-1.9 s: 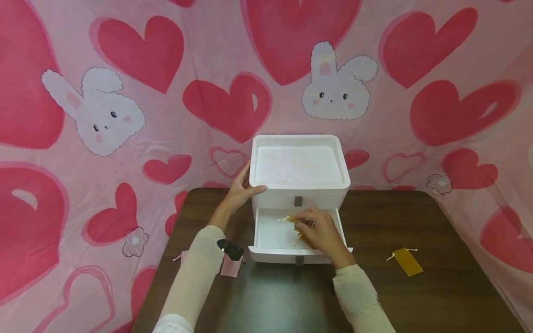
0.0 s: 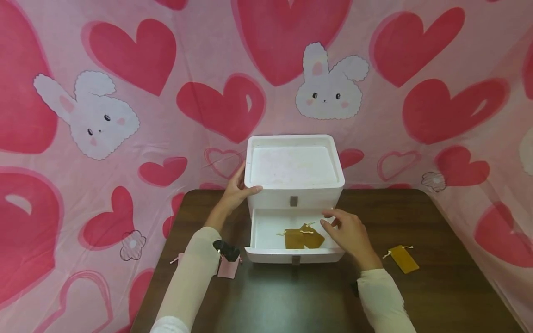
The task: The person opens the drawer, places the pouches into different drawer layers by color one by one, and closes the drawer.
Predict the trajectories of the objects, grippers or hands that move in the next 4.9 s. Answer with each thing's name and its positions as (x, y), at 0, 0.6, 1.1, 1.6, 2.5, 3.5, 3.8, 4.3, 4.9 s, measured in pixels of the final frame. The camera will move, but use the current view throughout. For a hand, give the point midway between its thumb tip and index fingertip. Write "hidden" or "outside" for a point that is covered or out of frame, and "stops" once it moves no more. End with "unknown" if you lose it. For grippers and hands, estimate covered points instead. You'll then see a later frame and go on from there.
right hand: (324, 220) (341, 220) (359, 224) (373, 229) (398, 242) (405, 250) (404, 252) (403, 256) (404, 260)

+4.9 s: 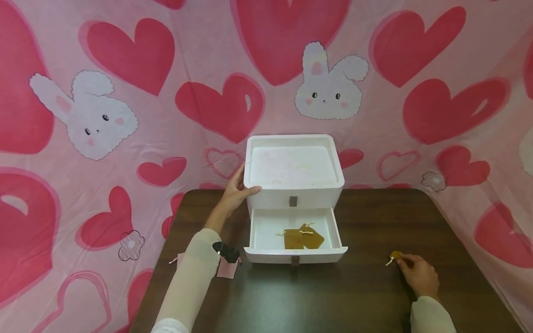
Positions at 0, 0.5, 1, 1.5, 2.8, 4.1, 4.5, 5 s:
mustard yellow drawstring pouch: (397, 256) (398, 258) (400, 258) (396, 243) (388, 215) (349, 198) (330, 199) (308, 203)
right hand: (404, 260) (404, 262) (406, 261) (402, 249) (395, 220) (352, 203) (333, 205) (310, 209)

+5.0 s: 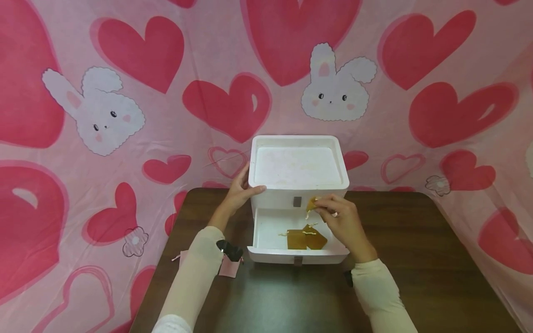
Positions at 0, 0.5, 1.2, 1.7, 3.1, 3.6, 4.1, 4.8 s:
mustard yellow drawstring pouch: (313, 203) (293, 210) (269, 217) (267, 217) (274, 239) stops
right hand: (315, 210) (293, 216) (270, 222) (268, 221) (277, 218) (285, 223) (294, 238) (301, 263)

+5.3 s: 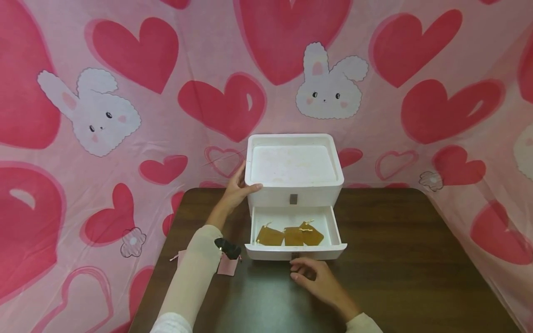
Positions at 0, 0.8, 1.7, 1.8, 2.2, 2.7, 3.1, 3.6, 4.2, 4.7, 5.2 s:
white plastic drawer with brown tab: (294, 246) (294, 246) (294, 246) (296, 246) (296, 246) (296, 245) (295, 243) (295, 236) (294, 226) (293, 219) (292, 215)
right hand: (291, 273) (294, 268) (291, 271) (288, 271) (287, 265) (285, 264) (285, 260) (283, 252) (283, 238) (282, 229) (282, 222)

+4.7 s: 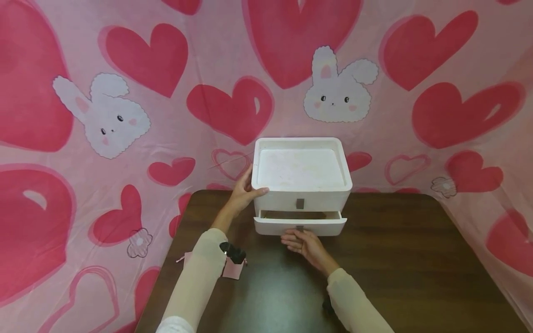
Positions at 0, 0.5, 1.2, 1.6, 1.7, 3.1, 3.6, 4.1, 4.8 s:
right hand: (288, 234) (289, 226) (288, 221) (289, 222) (290, 222) (316, 210) (344, 180) (353, 175) (344, 175)

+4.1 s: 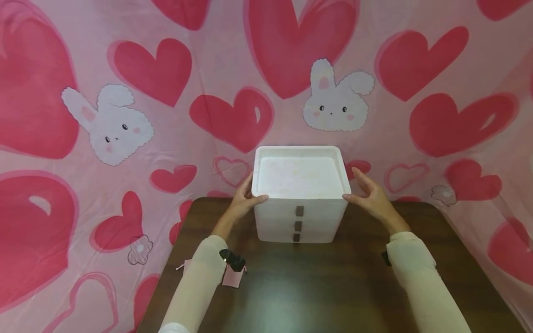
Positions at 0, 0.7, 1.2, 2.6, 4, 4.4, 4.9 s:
left hand: (259, 183) (260, 183) (261, 183) (293, 251) (304, 244) (304, 245) (305, 248)

